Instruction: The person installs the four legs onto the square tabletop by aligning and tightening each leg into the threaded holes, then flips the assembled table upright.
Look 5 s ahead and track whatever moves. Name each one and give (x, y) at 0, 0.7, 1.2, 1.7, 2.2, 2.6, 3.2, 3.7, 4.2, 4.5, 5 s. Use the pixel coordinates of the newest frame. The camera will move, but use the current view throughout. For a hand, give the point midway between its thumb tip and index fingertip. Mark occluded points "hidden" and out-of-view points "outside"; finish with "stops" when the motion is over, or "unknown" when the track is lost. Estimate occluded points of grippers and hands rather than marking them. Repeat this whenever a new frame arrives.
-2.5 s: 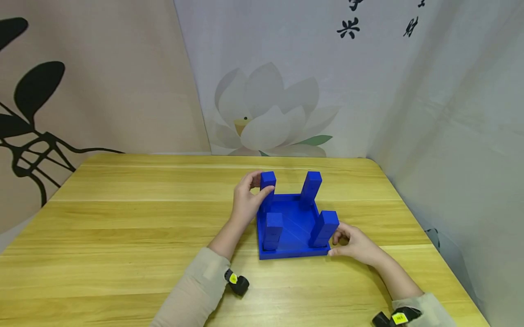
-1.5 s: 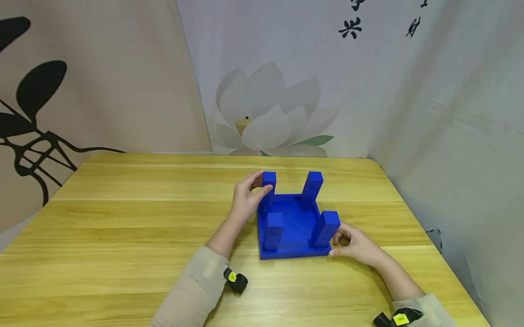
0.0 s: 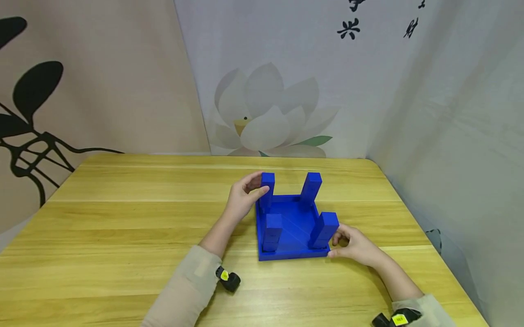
left hand: (261, 180) (258, 181) (252, 189) (248, 206) (249, 225) (255, 237) stops

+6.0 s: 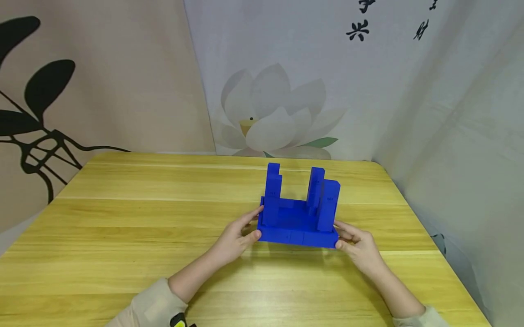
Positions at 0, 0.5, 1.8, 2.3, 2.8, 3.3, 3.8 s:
blue square table: (297, 223) (298, 221) (300, 217) (302, 209) stops
left hand: (259, 218) (260, 215) (260, 215) (262, 210) (264, 201) (264, 199) (263, 193)
right hand: (328, 232) (327, 231) (328, 222) (324, 214) (324, 208) (328, 208) (331, 203)

